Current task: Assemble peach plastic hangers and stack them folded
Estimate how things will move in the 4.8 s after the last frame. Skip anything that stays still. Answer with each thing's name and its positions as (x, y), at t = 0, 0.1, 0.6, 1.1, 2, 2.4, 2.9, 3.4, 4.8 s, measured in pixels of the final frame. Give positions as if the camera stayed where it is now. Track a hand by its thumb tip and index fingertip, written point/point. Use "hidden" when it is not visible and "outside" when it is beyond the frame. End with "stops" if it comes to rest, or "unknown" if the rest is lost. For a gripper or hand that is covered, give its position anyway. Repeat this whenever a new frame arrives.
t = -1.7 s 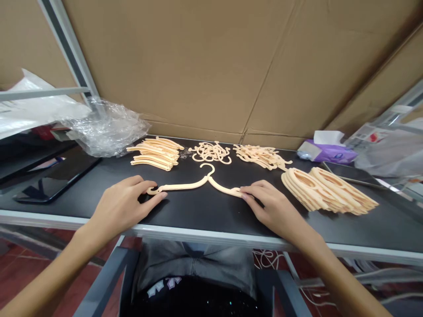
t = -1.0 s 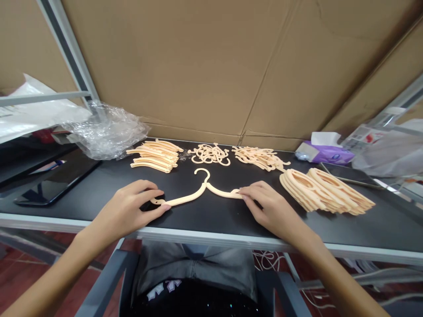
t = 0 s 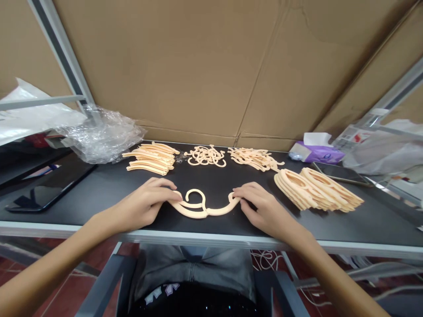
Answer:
peach folding hanger: (204, 209) (208, 211) (216, 207) (215, 205) (215, 201) (217, 203) (218, 202) (246, 199) (260, 192)
left hand: (165, 197)/(183, 201) (175, 195)/(193, 200) (197, 195)/(212, 198) (198, 193)/(206, 198) (205, 212)/(219, 189) (201, 210)/(218, 196) (207, 210)/(217, 189) (209, 209)/(216, 189) (209, 209)/(215, 194)
right hand: (243, 199)/(229, 198) (243, 199)/(229, 199) (242, 199)/(230, 199) (243, 201)/(229, 200) (235, 205)/(227, 190) (231, 213)/(226, 192) (232, 215)/(230, 191) (259, 212)/(264, 197) (263, 208)/(269, 199)

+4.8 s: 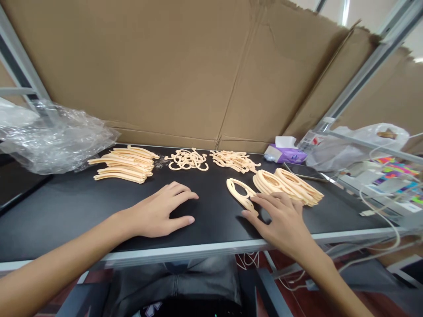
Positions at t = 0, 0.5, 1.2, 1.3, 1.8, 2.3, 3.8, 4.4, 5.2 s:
peach folding hanger: (242, 195) (245, 200) (282, 184) (282, 184) (280, 184) (276, 181) stops
peach plastic hanger hook: hidden hidden hidden hidden hidden hidden (207, 163) (202, 170) (167, 170)
curved peach hanger arm: hidden hidden hidden hidden hidden hidden (138, 178) (188, 190) (193, 186)
left hand: (193, 219)/(199, 201) (193, 218)/(199, 201) (193, 218)/(198, 202) (193, 219)/(198, 201) (193, 218)/(198, 202) (193, 218)/(198, 202) (139, 181)/(146, 181) (175, 181)/(180, 178) (173, 172)/(167, 171)
right hand: (246, 211)/(251, 202) (253, 217)/(257, 204) (283, 190)/(290, 185) (282, 191)/(289, 186) (282, 190)/(291, 189) (285, 183)/(285, 183) (208, 158)/(207, 166) (199, 161)/(199, 169) (193, 186)/(189, 187)

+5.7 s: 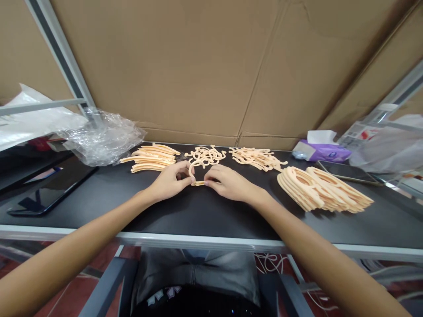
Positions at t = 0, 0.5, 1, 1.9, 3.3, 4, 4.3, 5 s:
peach plastic hanger hook: (191, 172) (190, 170) (187, 170) (197, 178) (202, 178) (205, 179) (207, 179) (209, 181)
curved peach hanger arm: (206, 183) (209, 179) (213, 178) (217, 178) (214, 183) (212, 186) (212, 186) (216, 183)
left hand: (197, 180)/(192, 178) (195, 180)/(191, 181) (195, 181)/(193, 180) (201, 179)/(201, 178) (199, 182)/(200, 189) (195, 183)/(202, 189) (195, 183)/(200, 190) (200, 184)/(203, 186)
right hand: (205, 183)/(204, 185) (209, 177)/(206, 181) (212, 176)/(214, 185) (210, 177)/(217, 188) (208, 182)/(215, 191) (212, 184)/(214, 192) stops

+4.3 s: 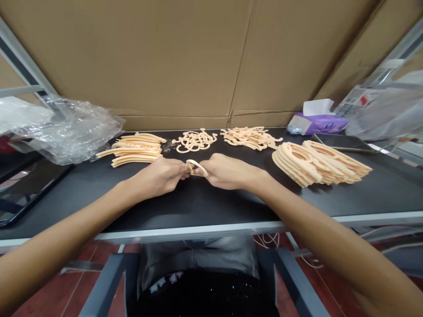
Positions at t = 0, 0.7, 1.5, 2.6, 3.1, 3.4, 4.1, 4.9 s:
peach plastic hanger hook: (196, 166) (198, 168) (178, 146) (188, 132) (209, 163) (207, 166) (200, 167) (200, 167)
curved peach hanger arm: (202, 173) (206, 170) (200, 161) (194, 159) (183, 182) (170, 178) stops
curved peach hanger arm: hidden hidden hidden hidden hidden hidden (122, 152) (176, 151)
left hand: (181, 172)/(188, 179) (188, 173)/(191, 175) (186, 160)/(185, 165) (186, 154)/(189, 159) (201, 186)/(198, 182) (203, 185)/(192, 185) (142, 155)/(141, 149) (177, 157)/(185, 153)
right hand: (199, 171)/(204, 180) (201, 169)/(207, 178) (198, 170)/(208, 168) (196, 164)/(191, 163) (198, 166)/(191, 160) (209, 157)/(206, 154) (195, 169)/(192, 163) (191, 164)/(184, 146)

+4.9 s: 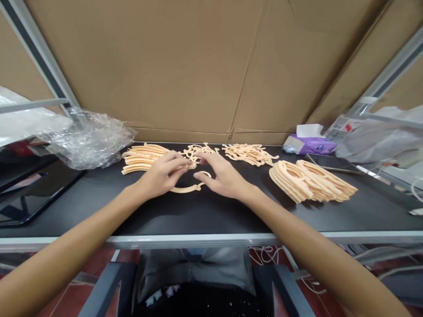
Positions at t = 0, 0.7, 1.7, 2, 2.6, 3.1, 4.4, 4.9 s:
peach plastic hanger hook: (204, 178) (204, 178) (204, 176) (191, 165) (187, 161) (188, 163) (187, 170) (187, 172)
curved peach hanger arm: (178, 189) (178, 189) (175, 185) (172, 177) (172, 174) (174, 176) (174, 178) (175, 179)
curved peach hanger arm: (185, 163) (194, 159) (210, 160) (207, 163) (204, 172) (202, 178) stops
left hand: (186, 168)/(192, 166) (184, 168)/(184, 163) (198, 187)/(196, 187) (195, 175)/(192, 176) (194, 173)/(190, 169) (194, 177)/(192, 172) (191, 177)/(195, 176) (191, 178)/(196, 177)
right hand: (197, 175)/(193, 159) (214, 154)/(211, 156) (207, 162)/(201, 164) (205, 163)/(201, 164) (201, 171)/(202, 180) (201, 177)/(205, 186) stops

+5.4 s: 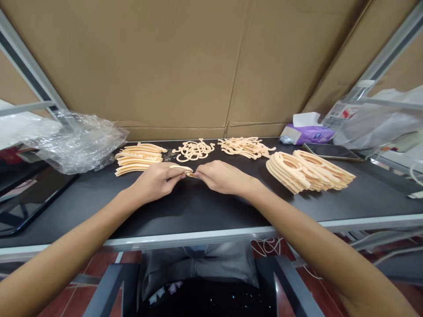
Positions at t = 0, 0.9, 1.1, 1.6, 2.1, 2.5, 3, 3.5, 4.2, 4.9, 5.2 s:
peach plastic hanger hook: (181, 168) (182, 173) (183, 175) (184, 174) (196, 165) stops
curved peach hanger arm: (200, 176) (202, 180) (202, 181) (202, 180) (209, 183) (213, 185) (218, 185) stops
left hand: (184, 176)/(188, 178) (182, 180)/(191, 181) (182, 181)/(193, 180) (184, 180)/(194, 181) (189, 180)/(192, 182) (187, 179)/(187, 184) (155, 213)/(148, 188) (151, 220)/(144, 191) (151, 217)/(145, 192) stops
right hand: (195, 175)/(201, 181) (200, 178)/(203, 180) (203, 179)/(203, 180) (203, 178)/(204, 181) (198, 182)/(206, 184) (203, 184)/(209, 187) (236, 200)/(242, 183) (236, 206)/(239, 186) (236, 206)/(239, 187) (230, 157)/(228, 158) (233, 152)/(235, 153)

